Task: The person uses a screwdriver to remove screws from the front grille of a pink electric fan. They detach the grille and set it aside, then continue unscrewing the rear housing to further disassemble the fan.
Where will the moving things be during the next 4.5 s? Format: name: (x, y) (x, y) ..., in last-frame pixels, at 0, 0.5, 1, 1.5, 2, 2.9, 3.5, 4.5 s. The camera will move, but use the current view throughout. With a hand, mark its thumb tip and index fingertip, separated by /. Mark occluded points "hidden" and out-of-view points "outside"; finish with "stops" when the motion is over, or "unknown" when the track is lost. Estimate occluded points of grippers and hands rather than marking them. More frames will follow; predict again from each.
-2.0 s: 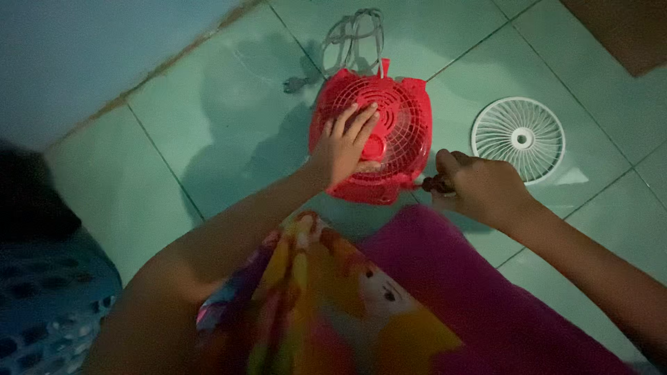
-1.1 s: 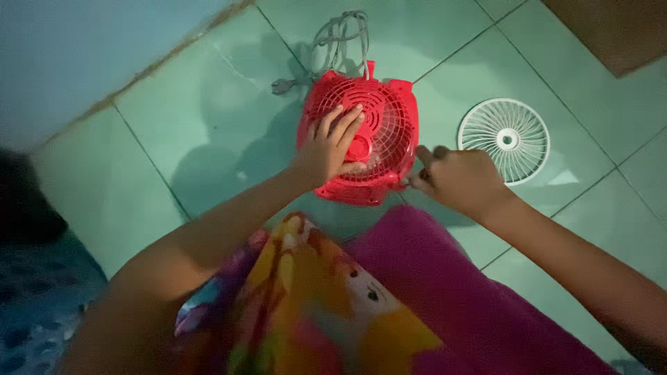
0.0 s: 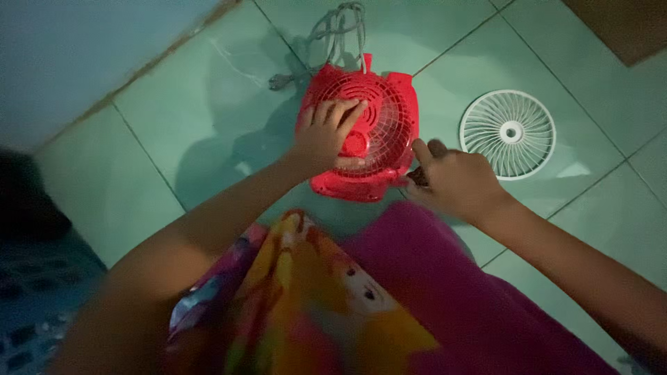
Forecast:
right hand: (407, 181)/(419, 151) (415, 186)/(421, 148) (417, 180)/(433, 162) (410, 179)/(430, 160) (416, 179)/(438, 165) (415, 184)/(433, 160) (403, 188)/(415, 156) (412, 186)/(424, 166)

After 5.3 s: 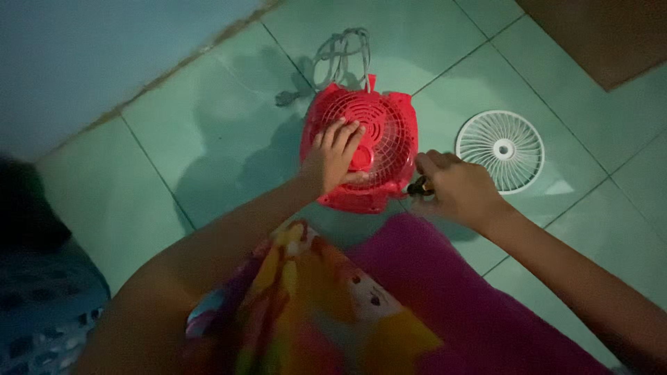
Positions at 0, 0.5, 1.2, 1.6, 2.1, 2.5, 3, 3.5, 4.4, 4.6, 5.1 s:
right hand: (412, 201)/(424, 170) (417, 202)/(421, 171) (415, 185)/(438, 176) (416, 192)/(429, 162) (414, 188)/(430, 170) (415, 194)/(430, 172) (424, 204)/(420, 169) (412, 192)/(431, 175) (419, 197)/(427, 172) (418, 194)/(428, 171) (414, 191)/(429, 173)

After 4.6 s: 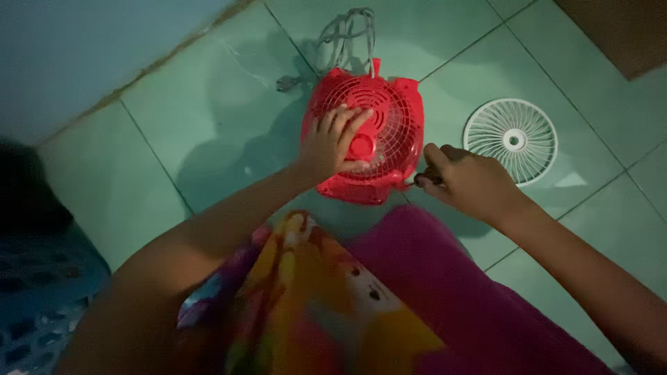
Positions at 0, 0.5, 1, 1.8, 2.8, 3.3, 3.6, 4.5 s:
right hand: (423, 186)/(434, 163) (418, 183)/(435, 165) (425, 189)/(442, 162) (429, 179)/(447, 153) (428, 190)/(435, 163) (419, 184)/(440, 170) (412, 193)/(425, 161) (416, 185)/(442, 173)

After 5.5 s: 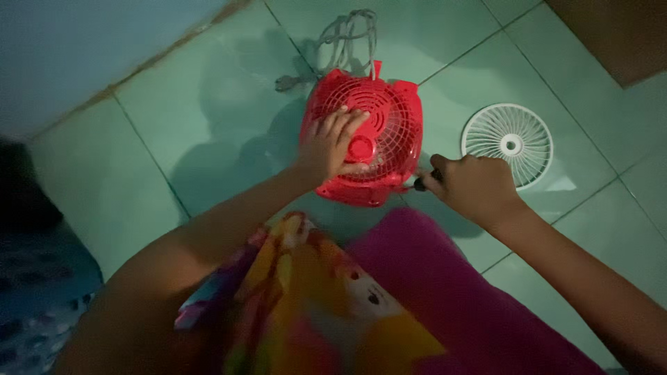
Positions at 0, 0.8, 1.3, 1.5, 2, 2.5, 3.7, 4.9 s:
left hand: (366, 174)/(363, 116) (368, 174)/(367, 109) (372, 174)/(367, 111) (374, 172)/(372, 115) (368, 176)/(384, 137) (365, 170)/(374, 127) (366, 172)/(359, 109) (364, 174)/(365, 118)
right hand: (423, 179)/(444, 175) (426, 199)/(431, 166) (426, 179)/(450, 164) (423, 185)/(442, 168) (422, 183)/(447, 181) (421, 195)/(436, 173) (432, 197)/(416, 179) (422, 180)/(442, 172)

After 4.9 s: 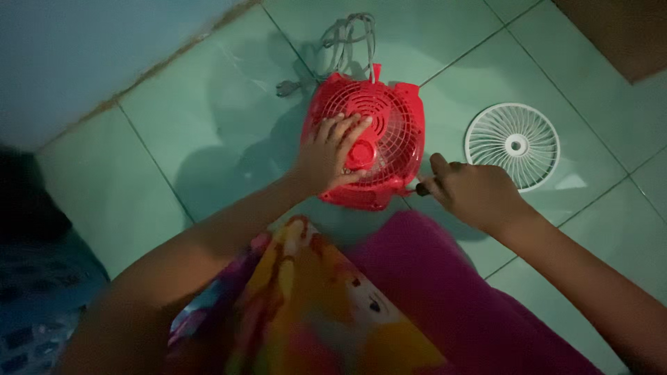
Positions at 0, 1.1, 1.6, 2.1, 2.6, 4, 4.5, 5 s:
right hand: (423, 184)/(444, 174) (421, 187)/(442, 175) (421, 201)/(431, 174) (419, 196)/(431, 173) (418, 201)/(434, 172) (417, 198)/(414, 165) (411, 193)/(420, 160) (416, 198)/(421, 159)

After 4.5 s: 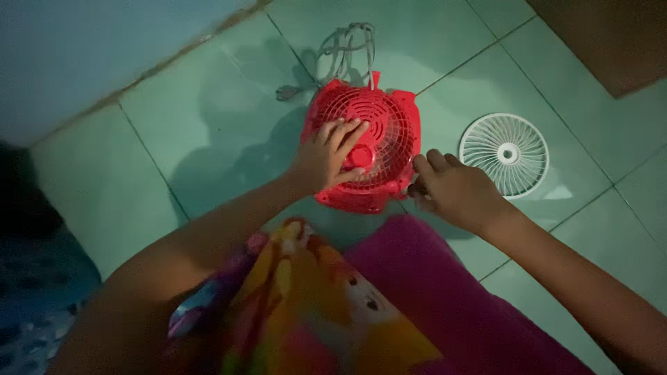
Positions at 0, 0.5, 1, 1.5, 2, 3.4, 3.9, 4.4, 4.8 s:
right hand: (410, 196)/(418, 165) (415, 201)/(420, 164) (432, 205)/(426, 174) (416, 193)/(434, 180) (420, 197)/(432, 173) (434, 201)/(430, 177) (433, 204)/(426, 180) (418, 197)/(421, 168) (418, 202)/(423, 172)

